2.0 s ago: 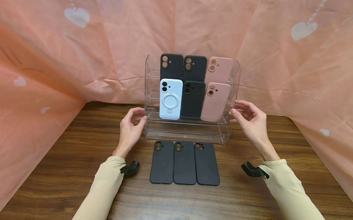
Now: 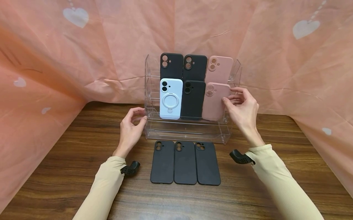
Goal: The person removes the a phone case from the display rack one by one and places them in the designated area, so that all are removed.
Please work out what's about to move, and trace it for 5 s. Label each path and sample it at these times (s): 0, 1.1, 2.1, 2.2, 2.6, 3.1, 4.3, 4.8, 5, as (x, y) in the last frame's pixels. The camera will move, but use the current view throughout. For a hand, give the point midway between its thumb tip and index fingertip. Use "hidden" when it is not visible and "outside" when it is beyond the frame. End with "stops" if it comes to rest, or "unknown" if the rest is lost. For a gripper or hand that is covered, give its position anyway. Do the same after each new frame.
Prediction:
pink phone case: (216, 102) (222, 92) (236, 104) (236, 107) (238, 118) (237, 129) (238, 155) (236, 160) (236, 161)
right hand: (230, 93) (239, 85) (257, 99) (258, 102) (259, 112) (257, 121) (253, 142) (250, 146) (248, 147)

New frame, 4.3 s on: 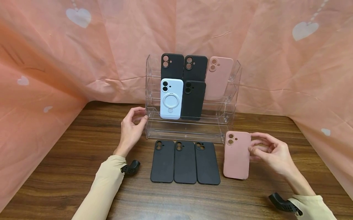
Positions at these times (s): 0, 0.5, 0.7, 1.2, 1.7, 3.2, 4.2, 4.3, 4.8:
pink phone case: (237, 155) (236, 159) (235, 161) (234, 161) (232, 164) (229, 166) stops
right hand: (252, 143) (249, 146) (248, 148) (246, 148) (242, 149) (248, 139) (239, 115) (238, 113) (230, 107)

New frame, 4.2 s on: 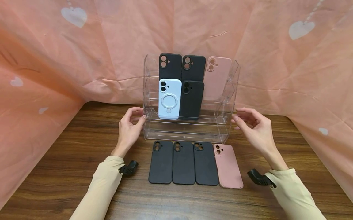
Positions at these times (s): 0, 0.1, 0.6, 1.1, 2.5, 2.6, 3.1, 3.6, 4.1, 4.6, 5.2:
black phone case: (191, 101) (191, 101) (191, 101) (191, 101) (191, 101) (191, 101) (192, 101) (195, 97) (198, 97) (203, 101) (212, 105)
right hand: (238, 115) (237, 113) (228, 107) (219, 102) (206, 97) (206, 96) (206, 95) (209, 91) (213, 91) (219, 95) (228, 100)

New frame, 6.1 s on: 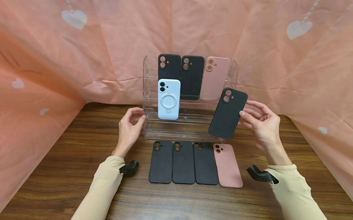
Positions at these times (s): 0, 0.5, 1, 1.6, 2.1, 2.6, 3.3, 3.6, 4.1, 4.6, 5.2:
black phone case: (228, 113) (235, 118) (239, 127) (245, 136) (249, 145) (251, 153) (252, 161) (251, 163) (250, 164) stops
right hand: (246, 107) (254, 113) (257, 120) (263, 127) (265, 136) (266, 143) (264, 149) (263, 150) (259, 152) (257, 155) (258, 156)

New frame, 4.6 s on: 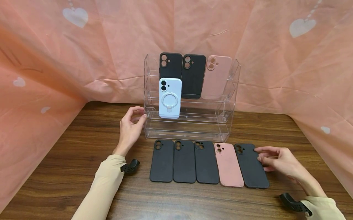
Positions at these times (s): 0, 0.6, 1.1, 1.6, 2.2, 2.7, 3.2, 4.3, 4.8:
right hand: (259, 155) (259, 156) (261, 152) (263, 140) (261, 128) (255, 120) (248, 114) (218, 104) (207, 103)

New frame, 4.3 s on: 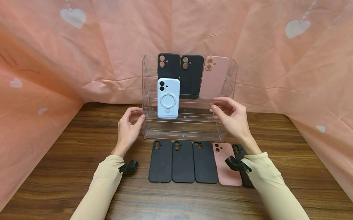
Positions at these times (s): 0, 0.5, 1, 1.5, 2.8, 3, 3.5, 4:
right hand: (216, 104) (205, 103) (196, 101) (188, 101) (182, 100) (182, 99) (183, 97) (185, 95)

